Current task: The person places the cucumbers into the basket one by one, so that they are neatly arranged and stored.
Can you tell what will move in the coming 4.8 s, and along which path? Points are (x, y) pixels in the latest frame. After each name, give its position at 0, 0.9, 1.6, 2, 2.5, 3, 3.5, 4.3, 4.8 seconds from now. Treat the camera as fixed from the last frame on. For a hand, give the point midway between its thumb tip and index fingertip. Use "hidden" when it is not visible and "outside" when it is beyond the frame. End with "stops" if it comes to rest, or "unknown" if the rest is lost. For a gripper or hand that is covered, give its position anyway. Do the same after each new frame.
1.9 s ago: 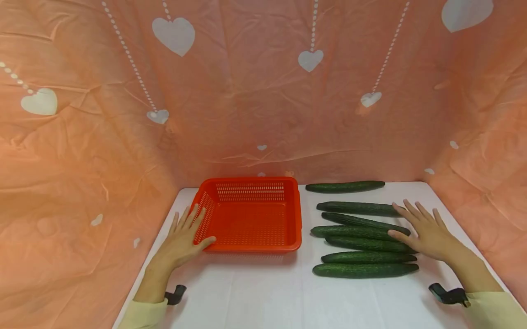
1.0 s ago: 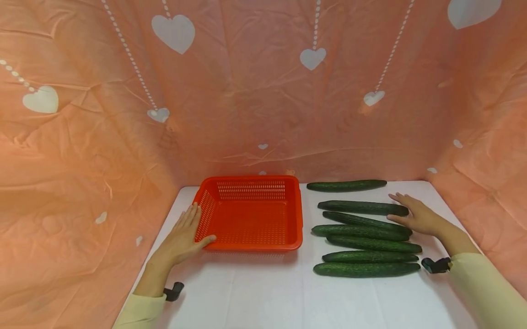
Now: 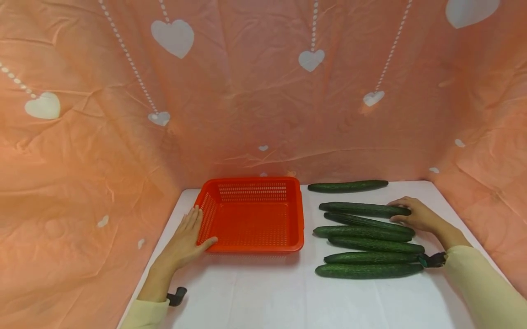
dark green cucumber: (365, 209) (365, 200) (351, 190) (350, 186) (316, 185) (283, 189) (263, 192) (251, 196) (248, 197)
right hand: (386, 214) (386, 201) (375, 192) (372, 188) (338, 185) (304, 188) (281, 190) (265, 193) (263, 194)

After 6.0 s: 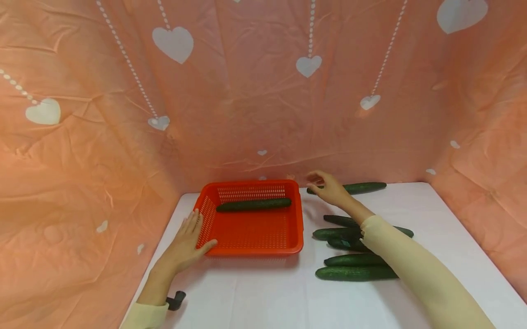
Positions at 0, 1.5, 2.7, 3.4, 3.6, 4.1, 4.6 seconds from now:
dark green cucumber: (348, 189) (348, 189) (344, 191) (345, 188) (344, 186) (345, 179) (326, 183)
right hand: (304, 182) (350, 187) (359, 193) (358, 187) (358, 186) (361, 180) (344, 182)

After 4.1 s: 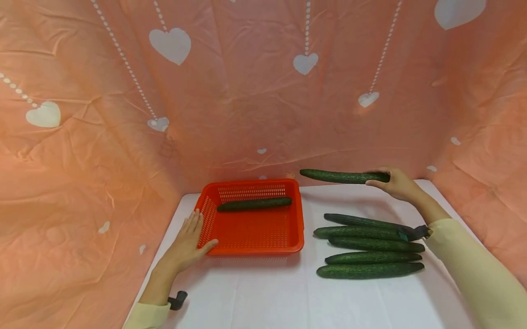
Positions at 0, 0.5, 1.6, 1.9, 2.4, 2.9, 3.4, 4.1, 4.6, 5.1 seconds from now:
dark green cucumber: (345, 177) (325, 182) (273, 201) (261, 201) (252, 204) (250, 205) (250, 208) (255, 214) stops
right hand: (362, 178) (344, 180) (291, 197) (279, 198) (268, 199) (263, 202) (261, 204) (261, 198) (285, 195) (321, 201)

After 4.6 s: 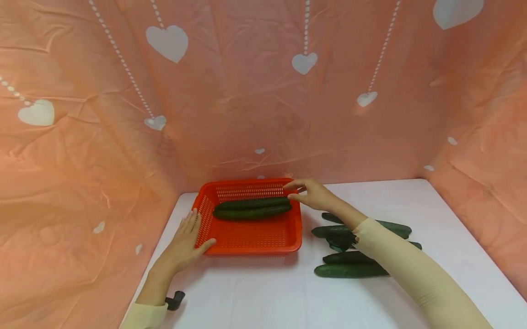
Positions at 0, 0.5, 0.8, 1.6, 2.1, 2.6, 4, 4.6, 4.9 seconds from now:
dark green cucumber: (381, 225) (381, 225) (381, 225) (381, 225) (381, 225) (369, 221) (359, 203) (329, 206) (312, 208)
right hand: (282, 194) (318, 201) (339, 205) (387, 222) (391, 227) (390, 226) (379, 204) (351, 204) (334, 203)

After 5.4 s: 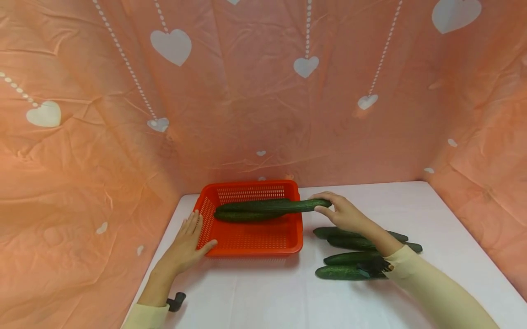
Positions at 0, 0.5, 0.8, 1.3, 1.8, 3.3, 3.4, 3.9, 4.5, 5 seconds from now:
dark green cucumber: (288, 207) (265, 211) (255, 214) (249, 218) (248, 219) (252, 225) stops
right hand: (309, 206) (285, 209) (273, 210) (263, 213) (258, 215) (334, 214) (340, 215) (366, 220) (382, 234) (382, 236)

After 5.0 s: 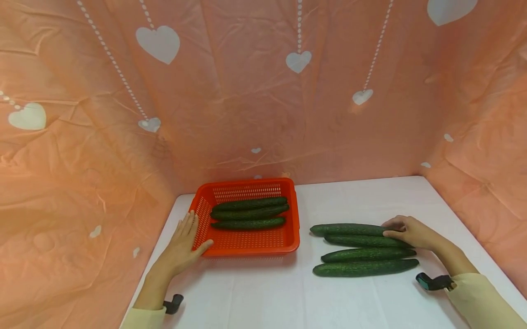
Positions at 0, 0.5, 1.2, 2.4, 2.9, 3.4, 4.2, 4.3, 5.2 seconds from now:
dark green cucumber: (358, 229) (357, 228) (355, 223) (340, 201) (313, 203) (281, 211) (252, 220) (249, 220) (242, 228)
right hand: (379, 233) (378, 230) (374, 224) (360, 203) (334, 205) (300, 213) (268, 217) (265, 218) (253, 225)

